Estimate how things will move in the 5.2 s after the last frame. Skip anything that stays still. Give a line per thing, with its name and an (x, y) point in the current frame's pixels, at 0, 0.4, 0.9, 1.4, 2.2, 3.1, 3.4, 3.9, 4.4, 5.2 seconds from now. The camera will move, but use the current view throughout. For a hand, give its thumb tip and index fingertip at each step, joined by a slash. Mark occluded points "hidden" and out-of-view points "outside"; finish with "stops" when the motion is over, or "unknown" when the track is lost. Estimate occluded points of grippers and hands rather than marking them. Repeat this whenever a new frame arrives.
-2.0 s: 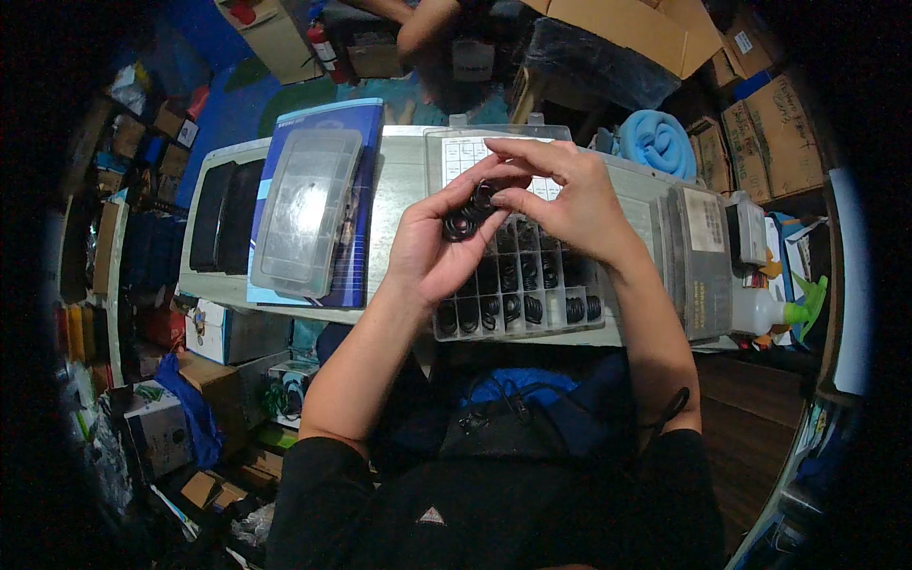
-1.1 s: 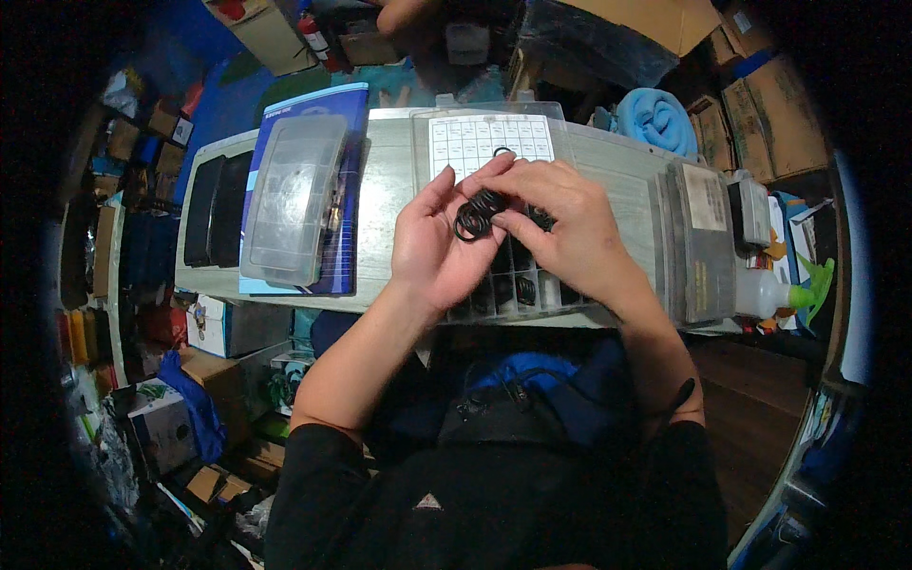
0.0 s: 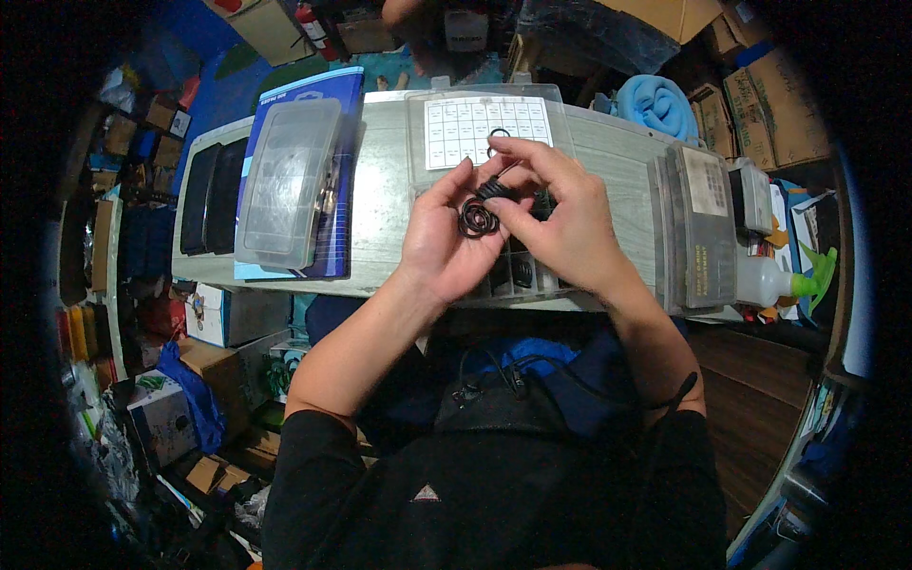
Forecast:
thick stack of black rubber O-rings: (484, 208) (472, 212) (487, 192) (491, 184) (491, 192) (487, 195) (488, 192) (487, 194) (502, 214) (491, 308)
left hand: (458, 159)/(504, 151) (444, 159)/(497, 146) (449, 162)/(499, 150) (460, 160)/(503, 150) (469, 165)/(492, 160) (473, 162)/(496, 153) (474, 160)/(495, 151) (470, 164)/(495, 155) (485, 182)/(518, 178) (466, 278)/(496, 265)
right hand: (493, 207)/(490, 141) (478, 236)/(460, 167) (488, 213)/(489, 138) (487, 207)/(497, 139) (514, 185)/(499, 158) (509, 182)/(505, 167) (512, 175)/(504, 162) (514, 190)/(504, 171) (533, 210)/(528, 189) (507, 307)/(500, 286)

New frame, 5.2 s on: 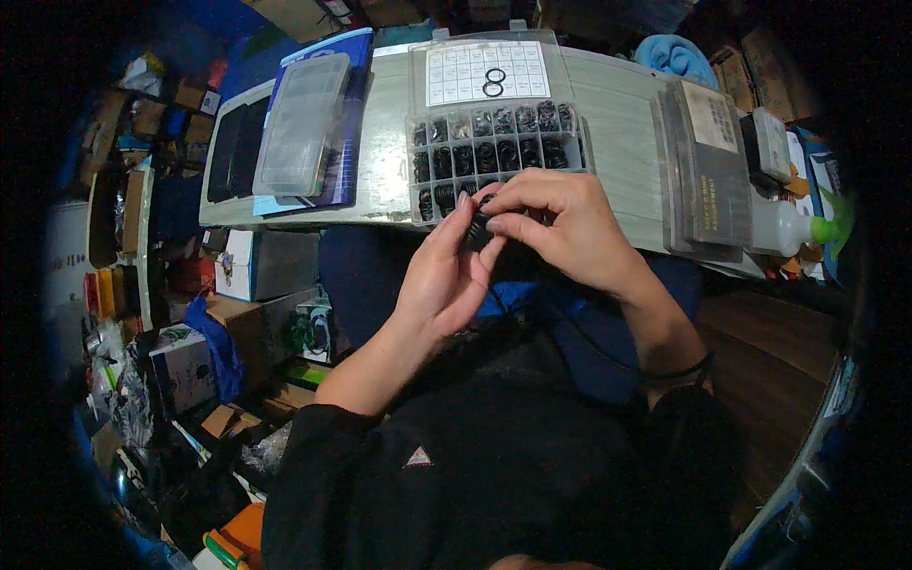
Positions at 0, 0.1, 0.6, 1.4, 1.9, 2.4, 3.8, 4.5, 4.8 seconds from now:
thick stack of black rubber O-rings: (480, 225) (484, 210) (495, 189) (488, 192) stops
left hand: (457, 197)/(489, 188) (457, 180)/(485, 173) (466, 163)/(512, 158) (458, 160)/(507, 154) (460, 160)/(506, 153) (455, 163)/(502, 154) (445, 162)/(502, 156) (442, 161)/(499, 153) (445, 169)/(494, 149)
right hand: (494, 222)/(486, 200) (505, 203)/(497, 186) (506, 195)/(502, 174) (502, 200)/(494, 177) (504, 194)/(496, 174) (505, 195)/(492, 180) (489, 208)/(493, 186) (486, 217)/(494, 189) (487, 215)/(493, 153)

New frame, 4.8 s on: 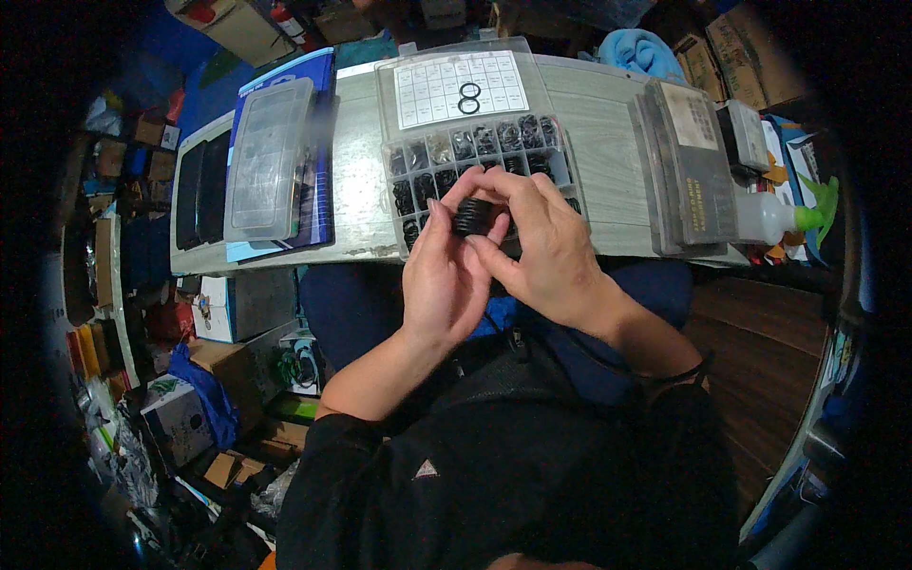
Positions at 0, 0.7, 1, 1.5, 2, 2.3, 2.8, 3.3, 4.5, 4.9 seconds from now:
thick stack of black rubber O-rings: (472, 218) (489, 221) (522, 193) (532, 214) (531, 212) (535, 210) (533, 211) (526, 208) (538, 205) (535, 210)
left hand: (430, 198)/(477, 171) (492, 204)/(502, 175) (453, 169)/(522, 153) (487, 221)/(495, 188) (509, 239)/(510, 196) (508, 232)/(512, 201) (506, 225)/(516, 201) (505, 229)/(512, 192) (505, 230)/(533, 194) (510, 226)/(530, 193)
right hand: (479, 243)/(481, 179) (499, 239)/(472, 168) (539, 195)/(517, 111) (541, 223)/(503, 148) (543, 220)/(503, 142) (539, 226)/(500, 143) (541, 226)/(501, 143) (535, 222)/(498, 135) (528, 215)/(530, 173) (538, 229)/(534, 199)

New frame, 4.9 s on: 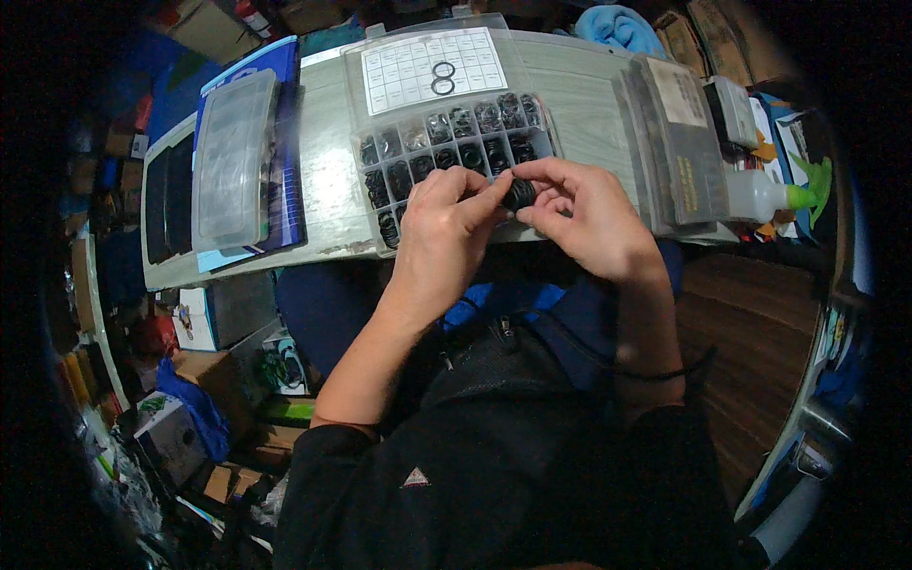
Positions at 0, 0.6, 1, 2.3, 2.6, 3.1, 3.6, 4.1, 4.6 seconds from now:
left hand: (493, 211)/(513, 176) (491, 220)/(501, 173) (489, 216)/(496, 174) (483, 194)/(489, 187) (498, 205)/(489, 190) (499, 198)/(499, 185) (490, 184)/(496, 178) (491, 178)/(496, 177) (428, 121)/(466, 99)
right hand: (523, 213)/(516, 181) (524, 207)/(511, 179) (527, 203)/(515, 178) (536, 193)/(523, 176) (536, 203)/(527, 178) (548, 216)/(532, 182) (541, 195)/(534, 185) (545, 189)/(537, 179) (523, 205)/(513, 180)

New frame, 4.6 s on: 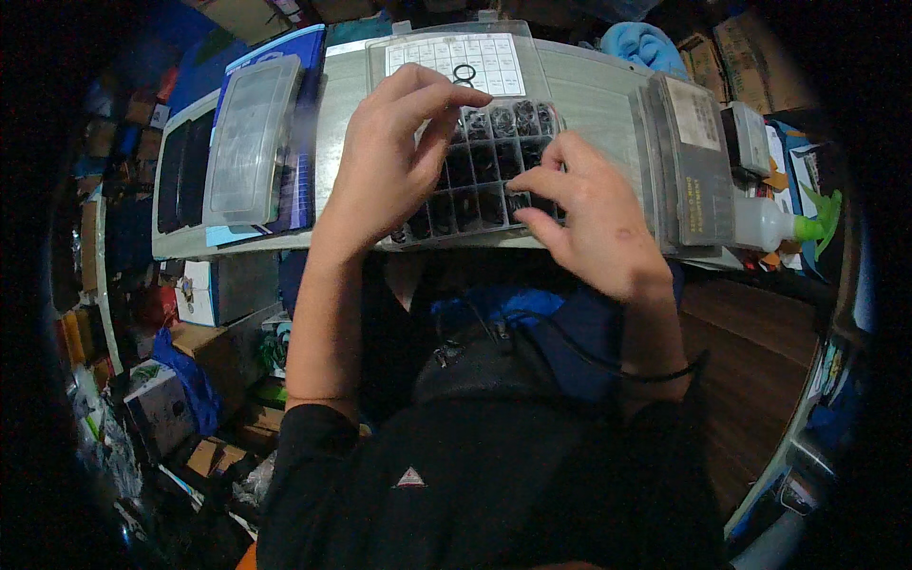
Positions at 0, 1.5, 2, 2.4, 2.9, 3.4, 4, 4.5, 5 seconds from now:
small bunch of black rubber O-rings: (492, 209) hidden hidden hidden hidden hidden (497, 192) (518, 178) (541, 161)
left hand: (443, 122)/(482, 103) (413, 141)/(452, 121) (430, 160)/(474, 145) (440, 164)/(479, 150) (445, 168)/(477, 155) (474, 199)/(473, 182) (482, 195)/(481, 177) (473, 187)/(478, 172) (481, 209)/(485, 195)
right hand: (529, 212)/(521, 187) (497, 204)/(503, 207) (494, 194)/(500, 200) (499, 201)/(507, 199) (502, 190)/(509, 193) (495, 188)/(504, 197) (506, 195)/(512, 188) (527, 177)/(537, 172) (542, 160)/(541, 152)

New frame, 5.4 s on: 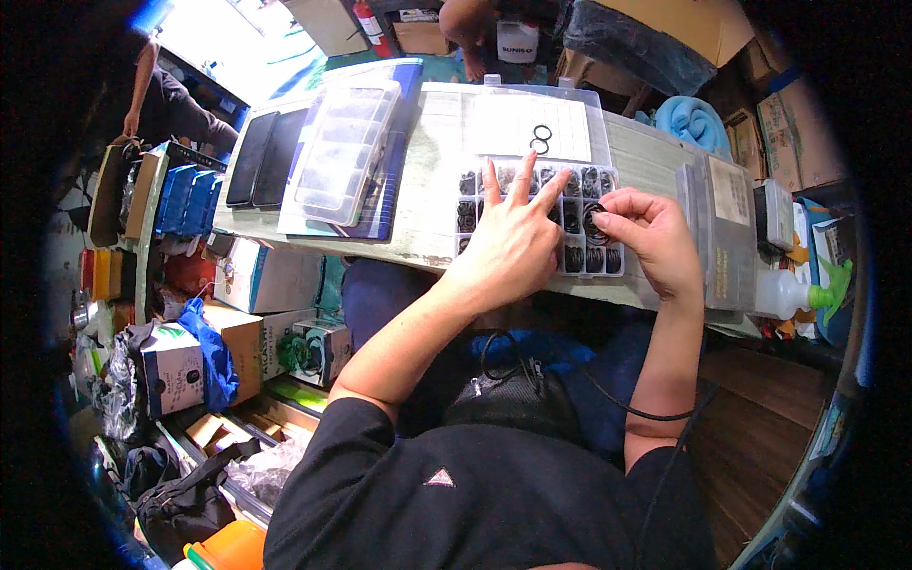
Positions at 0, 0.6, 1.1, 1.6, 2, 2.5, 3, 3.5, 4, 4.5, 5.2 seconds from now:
small bunch of black rubber O-rings: (596, 219) (594, 219) (596, 213) (535, 125) (526, 149) (516, 151) (529, 166) (531, 154) (526, 157) (525, 154) (527, 163)
left hand: (546, 253)/(541, 244) (539, 252)/(545, 242) (550, 226)/(550, 224) (527, 114)/(534, 112) (492, 124)/(526, 125) (487, 130)/(516, 123) (502, 134)/(542, 128) (504, 133)/(540, 128) (507, 135)/(533, 127) (499, 135)/(525, 125) (518, 133)/(548, 121)
right hand: (596, 220)/(596, 216) (594, 218)/(591, 212) (597, 206)/(591, 200) (541, 122)/(547, 116) (535, 146)/(531, 130) (550, 141)/(548, 125) (533, 170)/(532, 151) (536, 157)/(541, 140) (546, 158)/(548, 136) (535, 165)/(537, 146) (548, 170)/(548, 149)

